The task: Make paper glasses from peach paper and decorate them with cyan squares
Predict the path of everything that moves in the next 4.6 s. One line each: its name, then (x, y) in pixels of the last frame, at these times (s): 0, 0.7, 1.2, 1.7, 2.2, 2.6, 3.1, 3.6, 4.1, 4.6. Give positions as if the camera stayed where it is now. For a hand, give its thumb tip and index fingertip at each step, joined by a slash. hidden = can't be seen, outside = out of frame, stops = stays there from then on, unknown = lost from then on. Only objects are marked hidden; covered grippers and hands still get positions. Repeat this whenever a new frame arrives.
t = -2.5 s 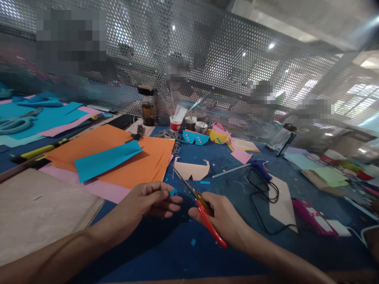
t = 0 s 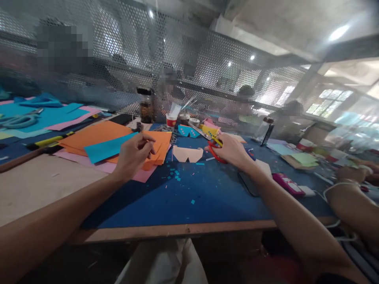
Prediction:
red and yellow handled scissors: (208, 140) (166, 128) (155, 134) (164, 128) stops
blue hot glue gun: (250, 154) (250, 154) (250, 154) (250, 154) (250, 154) (250, 154) (250, 154) (245, 150) (244, 150) (248, 129)
left hand: (154, 143)/(154, 143) (159, 154)/(161, 156) (159, 153)/(161, 156) (163, 146)/(165, 144) (175, 148)/(177, 148) (176, 149)/(176, 149) (176, 149)/(174, 149) (176, 146)/(174, 148) stops
right hand: (206, 146)/(216, 147) (172, 137)/(173, 135) (160, 140)/(159, 136) (197, 139)/(194, 140) (201, 150)/(198, 152) (201, 150)/(199, 154) (204, 148)/(202, 145) (246, 152)/(251, 150) (247, 155)/(250, 153) (244, 136)/(253, 135)

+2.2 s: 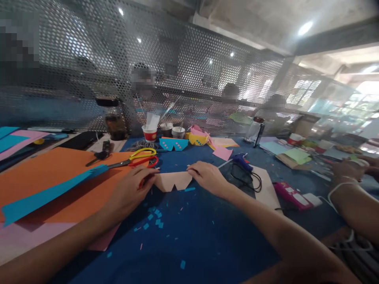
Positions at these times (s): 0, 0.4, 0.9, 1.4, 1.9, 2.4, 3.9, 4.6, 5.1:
blue hot glue gun: (241, 162) (241, 162) (241, 162) (241, 158) (240, 158) (242, 136) (213, 146) (200, 163) (197, 169)
left hand: (156, 176)/(159, 173) (157, 178)/(158, 174) (156, 177)/(155, 175) (156, 174)/(155, 175) (155, 174)/(155, 174) (156, 174)/(155, 174) (157, 175)/(158, 173) (174, 156)/(176, 151) (175, 162)/(177, 161)
right hand: (190, 171)/(187, 172) (190, 171)/(188, 175) (193, 167)/(190, 163) (241, 161)/(246, 158) (243, 163)/(246, 161) (238, 144)/(248, 141) (207, 162)/(204, 156) (194, 184)/(192, 172) (192, 190)/(189, 176)

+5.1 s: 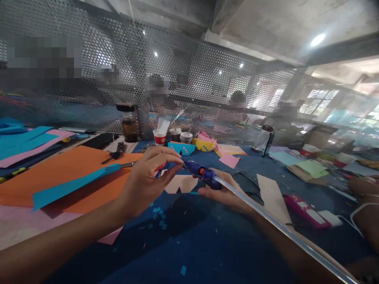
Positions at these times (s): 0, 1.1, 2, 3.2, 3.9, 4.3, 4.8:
blue hot glue gun: (203, 174) (201, 175) (202, 173) (203, 173) (198, 180) (199, 177) (200, 175)
left hand: (182, 164)/(184, 163) (179, 166)/(182, 167) (175, 162)/(176, 165) (174, 159)/(175, 162) (175, 160)/(178, 161) (180, 164)/(180, 166) (180, 169)/(183, 167)

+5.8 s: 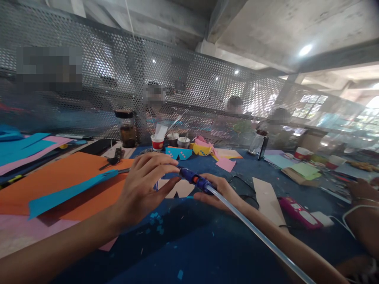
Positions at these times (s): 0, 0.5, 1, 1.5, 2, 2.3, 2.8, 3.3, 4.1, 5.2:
blue hot glue gun: (196, 179) (196, 180) (196, 180) (196, 180) (195, 180) (197, 177) (214, 162) (215, 157) (211, 162) hidden
left hand: (179, 176)/(179, 172) (178, 176)/(179, 172) (175, 175)/(180, 174) (177, 177)/(179, 174) (173, 174)/(177, 176) (170, 166)/(172, 170) (160, 155)/(159, 158) (168, 157)/(167, 158) (179, 160)/(179, 157) (192, 161)/(186, 163)
right hand: (191, 199)/(192, 184) (191, 200)/(192, 186) (191, 199)/(192, 185) (191, 200)/(191, 185) (191, 200)/(192, 186) (193, 198)/(193, 184) (205, 175)/(203, 167) (208, 170)/(206, 163) (203, 176)/(201, 168) unknown

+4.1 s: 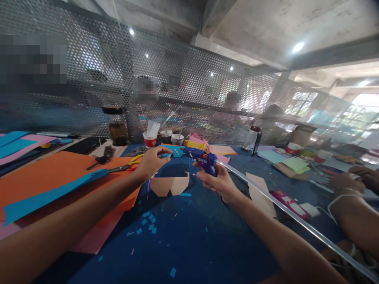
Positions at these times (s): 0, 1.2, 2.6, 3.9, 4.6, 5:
peach paper glasses: (169, 185) (169, 185) (169, 185) (165, 183) (159, 172) (160, 174)
blue hot glue gun: (203, 159) hidden (204, 157) (189, 169) (199, 173) (192, 180)
left hand: (172, 157)/(172, 155) (184, 158)/(178, 161) (168, 154)/(167, 152) (155, 178)/(156, 177) (149, 171)/(149, 173) (149, 173)/(150, 172)

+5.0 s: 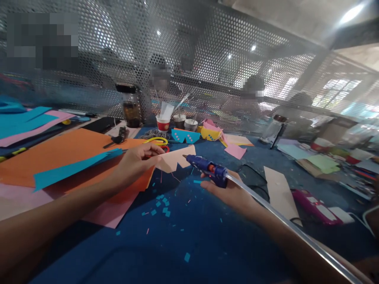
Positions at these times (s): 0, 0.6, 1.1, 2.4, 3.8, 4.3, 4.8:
blue hot glue gun: (208, 168) (204, 170) (202, 172) (200, 175) stops
right hand: (201, 182)/(201, 178) (198, 183)/(202, 183) (197, 185)/(199, 183) (197, 187)/(206, 188) stops

